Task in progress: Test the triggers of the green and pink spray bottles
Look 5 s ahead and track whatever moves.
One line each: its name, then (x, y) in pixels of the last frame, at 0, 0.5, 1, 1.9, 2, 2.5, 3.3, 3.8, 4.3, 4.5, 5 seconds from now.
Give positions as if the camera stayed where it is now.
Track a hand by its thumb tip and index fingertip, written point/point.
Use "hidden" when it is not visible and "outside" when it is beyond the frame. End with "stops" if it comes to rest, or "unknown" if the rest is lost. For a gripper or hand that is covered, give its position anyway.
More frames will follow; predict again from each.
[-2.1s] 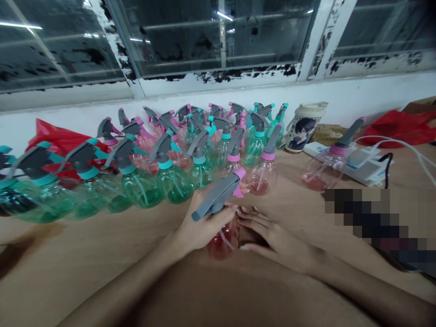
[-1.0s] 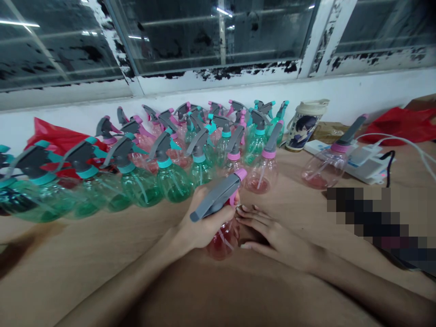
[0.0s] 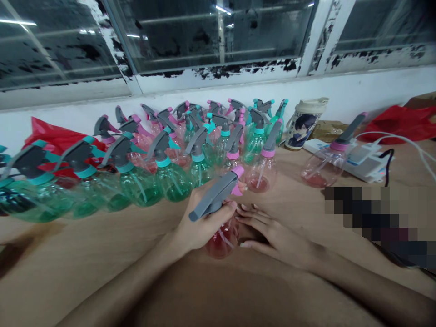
pink spray bottle: (220, 226) (220, 227) (220, 227) (220, 225) (220, 225) (220, 225) (221, 225) (233, 231) (295, 222) (319, 195) (303, 167)
left hand: (233, 203)/(242, 191) (227, 206)/(235, 209) (227, 206)/(232, 207) (229, 202)/(231, 203) (230, 203)/(232, 203) (231, 202)/(235, 205) (232, 199)/(230, 202) (251, 208)/(247, 197) (298, 242)/(282, 190) (262, 229)/(262, 205) (251, 223)/(255, 213)
right hand: (247, 248)/(235, 217) (247, 246)/(236, 217) (247, 247)/(235, 217) (247, 247)/(236, 217) (247, 247)/(236, 216) (247, 247)/(235, 218) (247, 252)/(236, 217) (229, 282)/(232, 208) (291, 245)/(289, 212) (311, 215)/(313, 184) (296, 174)/(306, 154)

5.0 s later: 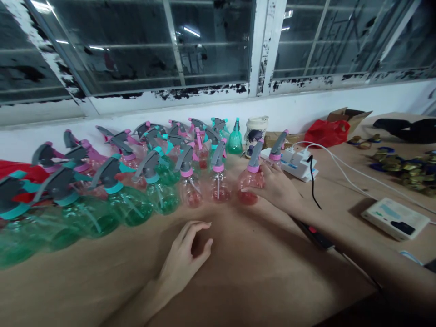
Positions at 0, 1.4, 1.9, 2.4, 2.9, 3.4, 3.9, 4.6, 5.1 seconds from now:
pink spray bottle: (274, 163) (280, 164) (241, 229) (172, 263) (158, 273) (161, 269) (165, 268) (169, 262) (167, 263)
left hand: (207, 240)/(211, 229) (206, 234)/(208, 226) (226, 228)/(220, 193) (183, 262)/(177, 212) (169, 248)/(175, 219) (166, 249)/(176, 234) (172, 244)/(181, 237) (175, 239)/(176, 237) (175, 240)/(180, 237)
right hand: (245, 187)/(253, 169) (282, 153)/(281, 153) (235, 221)/(237, 211) (174, 260)/(174, 246) (147, 279)/(151, 250) (207, 244)/(201, 233) (206, 250)/(201, 241) (209, 257)/(199, 237) (210, 257)/(200, 235)

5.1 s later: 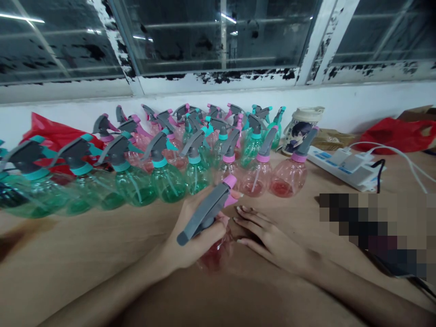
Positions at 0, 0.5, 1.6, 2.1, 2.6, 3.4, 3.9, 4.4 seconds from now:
right hand: (244, 245)/(234, 221) (244, 244)/(234, 220) (246, 244)/(236, 220) (245, 244)/(235, 221) (245, 244)/(235, 221) (247, 238)/(235, 219) stops

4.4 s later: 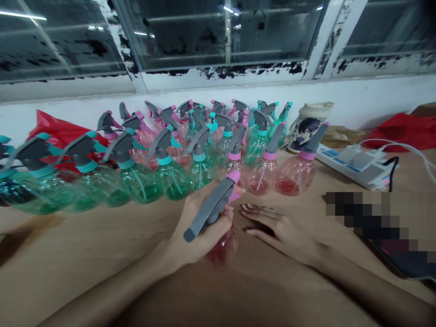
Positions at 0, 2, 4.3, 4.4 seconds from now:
pink spray bottle: (219, 236) (219, 234) (332, 165) (331, 169)
left hand: (229, 212)/(239, 204) (227, 211)/(228, 211) (246, 220)/(244, 219) (220, 230)/(220, 227)
right hand: (253, 234)/(242, 212) (251, 237)/(241, 212) (340, 176)/(346, 158) (334, 188)/(333, 173)

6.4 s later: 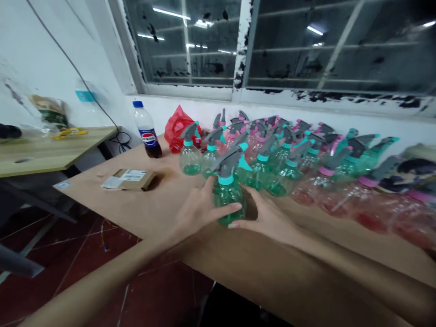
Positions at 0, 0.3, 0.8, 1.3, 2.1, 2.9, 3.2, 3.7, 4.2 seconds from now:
green spray bottle: (229, 193) (294, 214) (322, 213) (325, 208) (331, 200) (316, 202) (319, 201) (322, 201) (329, 198)
right hand: (235, 225)/(240, 184) (286, 239)/(286, 199) (304, 249)/(298, 199) (316, 251)/(301, 202) (311, 233)/(297, 217) stops

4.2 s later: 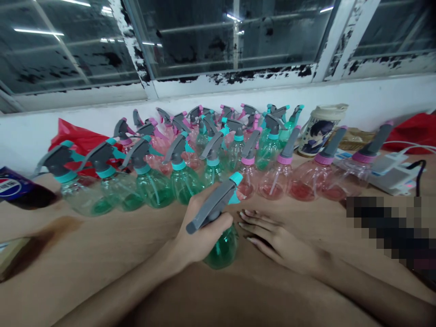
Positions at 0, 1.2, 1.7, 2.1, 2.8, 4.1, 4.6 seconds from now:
left hand: (225, 213)/(224, 215) (229, 215)/(236, 207) (230, 216)/(230, 215) (226, 217)/(219, 215) (227, 217)/(234, 206) (227, 215)/(233, 209) (230, 216)/(234, 203)

